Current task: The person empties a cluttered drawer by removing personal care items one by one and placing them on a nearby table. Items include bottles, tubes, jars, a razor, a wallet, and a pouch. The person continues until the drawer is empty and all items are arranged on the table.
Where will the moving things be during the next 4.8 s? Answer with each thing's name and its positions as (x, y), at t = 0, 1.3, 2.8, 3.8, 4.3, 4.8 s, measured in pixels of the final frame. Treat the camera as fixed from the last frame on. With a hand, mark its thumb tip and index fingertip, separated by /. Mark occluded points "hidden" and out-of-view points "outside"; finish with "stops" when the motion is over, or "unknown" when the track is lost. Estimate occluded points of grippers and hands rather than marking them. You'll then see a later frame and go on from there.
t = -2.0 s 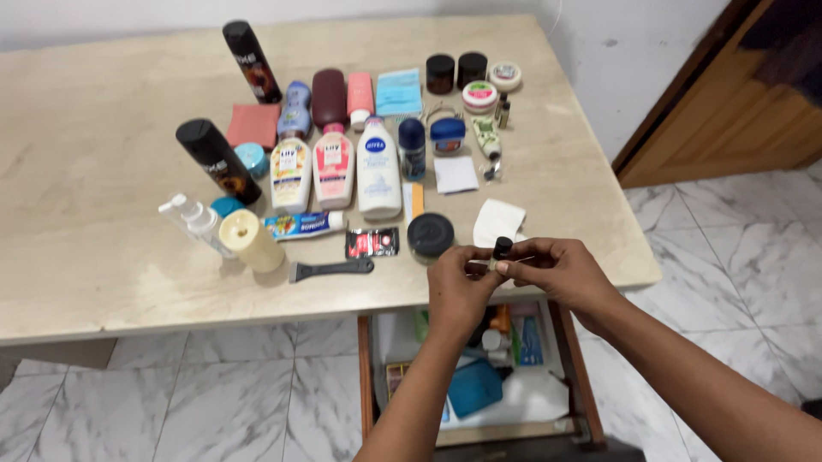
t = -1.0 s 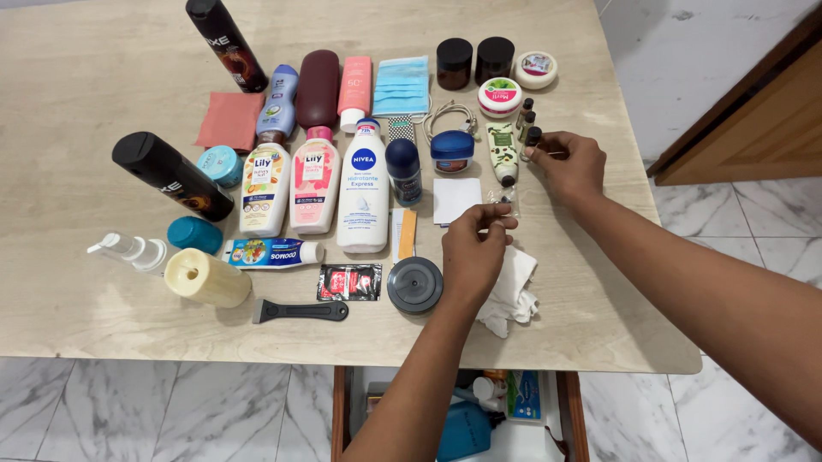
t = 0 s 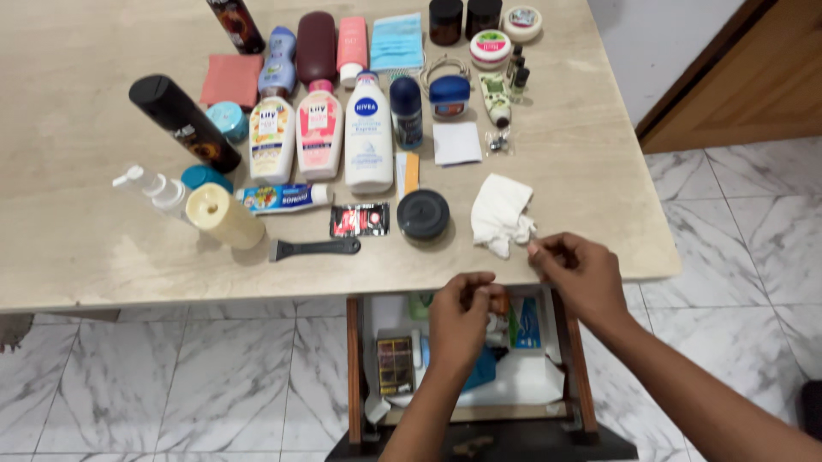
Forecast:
slim teal spray vial with white cap: hidden (471, 338) (543, 140) (522, 95) stops
left hand: (483, 289)/(493, 279) (425, 385)/(434, 374) (509, 205)/(483, 192) (503, 168)/(487, 148) (498, 211)/(505, 197) (444, 347)/(452, 333)
right hand: (533, 249)/(536, 252) (493, 336)/(498, 339) (529, 163)/(544, 153) (516, 118)/(533, 100) (535, 175)/(530, 179) (506, 337)/(507, 338)

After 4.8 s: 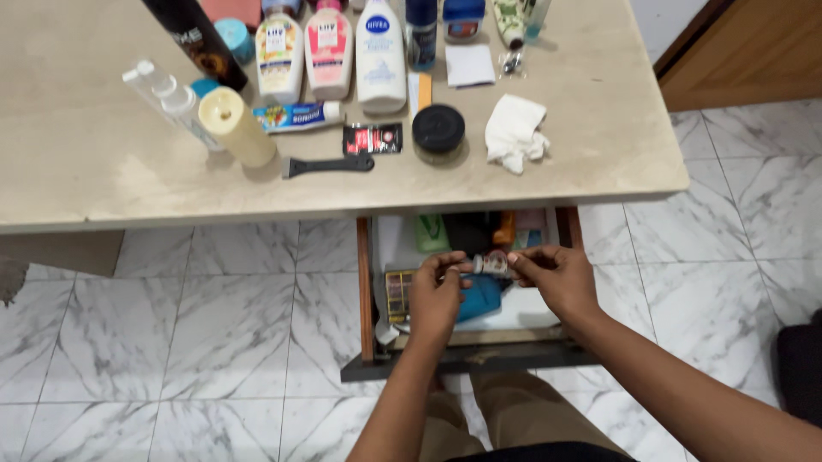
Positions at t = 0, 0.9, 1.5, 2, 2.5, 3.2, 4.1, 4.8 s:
small jar with white lid: (489, 264) (491, 272) (495, 262) (557, 138) outside outside outside outside
left hand: (454, 267)/(462, 255) (434, 303)/(444, 295) (488, 263)/(482, 264) (526, 149)/(522, 148) (522, 45)/(524, 36) (516, 40)/(523, 32) (499, 179)/(505, 170) (456, 310)/(448, 298)
right hand: (514, 256)/(514, 260) (499, 288)/(486, 263) (497, 282)/(501, 250) (555, 162)/(565, 132) (560, 7)/outside outside (541, 184)/(542, 179) (503, 298)/(512, 297)

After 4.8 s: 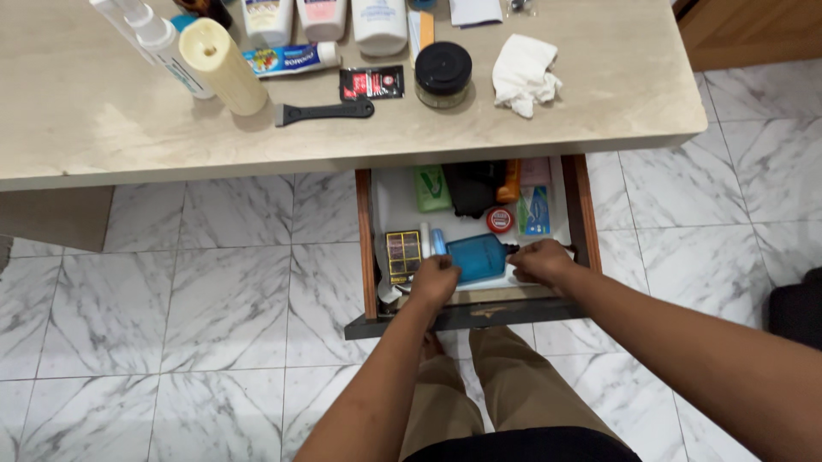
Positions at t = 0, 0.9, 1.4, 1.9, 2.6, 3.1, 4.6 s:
blue perfume bottle: (475, 258) (466, 257) (476, 224) (522, 90) (479, 11) (460, 23) (462, 16)
left hand: (457, 270)/(449, 259) (450, 252)/(431, 264) (432, 213)/(444, 231) (463, 107)/(493, 114) (464, 16)/outside (446, 33)/outside (433, 266)/(436, 267)
right hand: (505, 257)/(513, 257) (503, 253)/(504, 251) (513, 202)/(505, 188) (526, 127)/(533, 92) (485, 49)/(495, 15) (470, 54)/(480, 27) (473, 281)/(476, 265)

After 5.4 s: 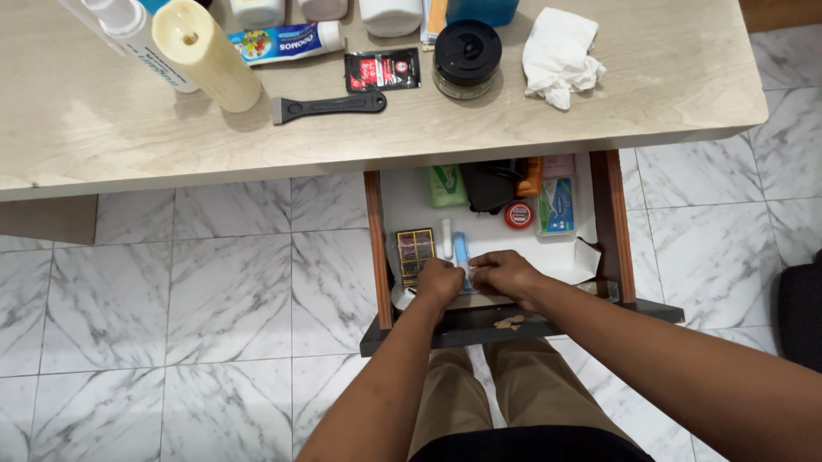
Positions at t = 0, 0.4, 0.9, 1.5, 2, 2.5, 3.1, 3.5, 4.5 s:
light blue pen-shaped stick: (462, 261) (474, 246) (526, 143) (501, 60) stops
small white tube: (447, 237) (447, 237) (447, 237) (447, 237) (447, 237) (447, 237) (447, 237) (458, 238) (543, 89)
crumpled white tissue: (561, 56) (561, 56) (561, 56) (561, 56) (561, 56) (561, 56) (561, 56) (561, 56) (563, 36)
left hand: (459, 276)/(459, 281) (476, 271)/(468, 261) (523, 185)/(511, 164) (504, 95)/(493, 90) (487, 93)/(483, 96) (439, 201)/(446, 197) (458, 248)/(448, 244) (460, 250)/(450, 244) (549, 105)/(520, 102)
right hand: (471, 275)/(470, 266) (488, 265)/(487, 257) (543, 175)/(537, 165) (513, 82)/(516, 81) (514, 75)/(523, 80) (490, 209)/(501, 225) (465, 248)/(466, 239) (469, 249)/(463, 244) (547, 76)/(536, 55)

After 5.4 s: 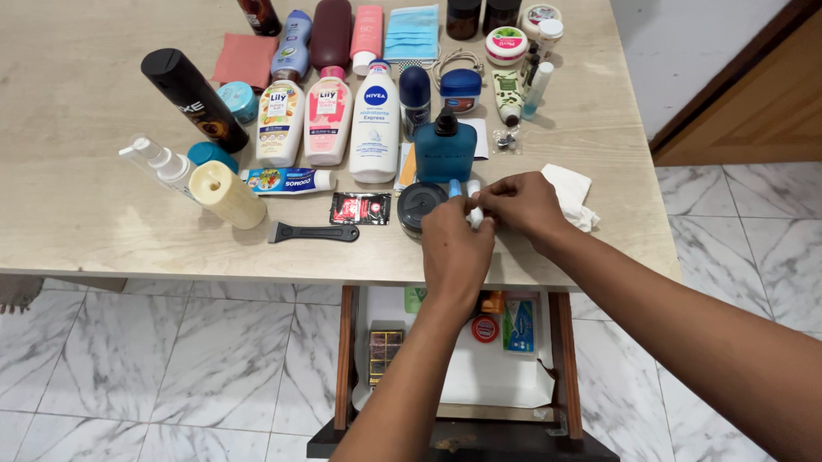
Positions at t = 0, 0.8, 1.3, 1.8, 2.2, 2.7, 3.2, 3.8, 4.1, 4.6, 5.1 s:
eyeshadow palette: (385, 355) (385, 355) (385, 355) (385, 355) (381, 358) (395, 371) (445, 379) (514, 197) (531, 196) (517, 181) (509, 180)
left hand: (489, 217)/(473, 205) (434, 262)/(434, 255) (394, 346)/(399, 331) (404, 375)/(392, 361) (407, 370)/(382, 356) (411, 364)/(404, 355) (437, 383)/(428, 343) (520, 201)/(506, 197) (548, 213)/(528, 217) (535, 212)/(512, 190) (523, 218)/(499, 190)
right hand: (479, 197)/(480, 201) (493, 199)/(496, 212) (463, 354)/(462, 365) (418, 376)/(419, 367) (409, 373)/(415, 358) (434, 371)/(433, 358) (492, 388)/(483, 366) (543, 220)/(533, 216) (561, 216)/(553, 217) (539, 201)/(537, 202) (527, 205)/(534, 199)

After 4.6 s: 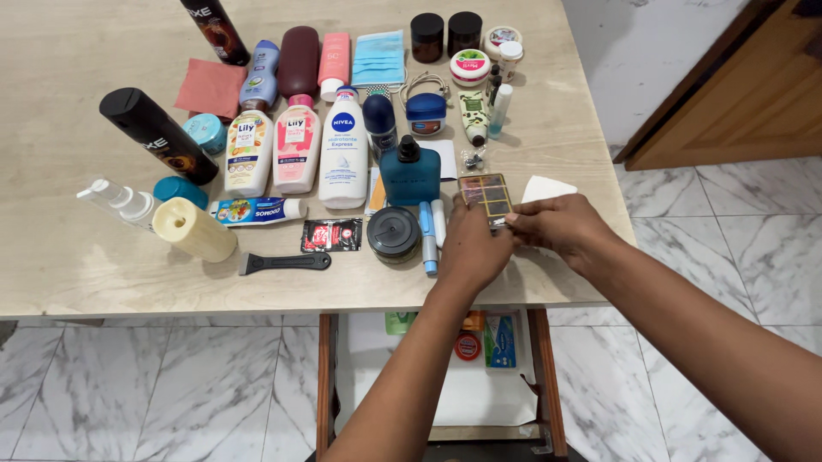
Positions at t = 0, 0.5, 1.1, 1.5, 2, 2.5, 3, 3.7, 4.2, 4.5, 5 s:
black perfume bottle: (444, 321) (444, 321) (444, 321) (444, 321) (448, 322) (443, 329) (442, 352) (450, 371) (447, 385) (482, 322) (556, 170)
left hand: (507, 229)/(484, 208) (496, 235)/(472, 207) (454, 303)/(465, 297) (415, 351)/(421, 344) (438, 317)/(437, 299) (446, 341)/(430, 328) (439, 370)/(436, 360) (431, 390)/(434, 391) (421, 408)/(420, 392) (457, 349)/(454, 334) (541, 194)/(525, 186)
right hand: (512, 217)/(511, 217) (500, 221)/(507, 215) (500, 275)/(504, 283) (457, 359)/(469, 357) (477, 307)/(482, 305) (452, 335)/(459, 331) (441, 359)/(454, 364) (463, 382)/(459, 393) (472, 406)/(470, 401) (503, 358)/(509, 339) (577, 202)/(581, 194)

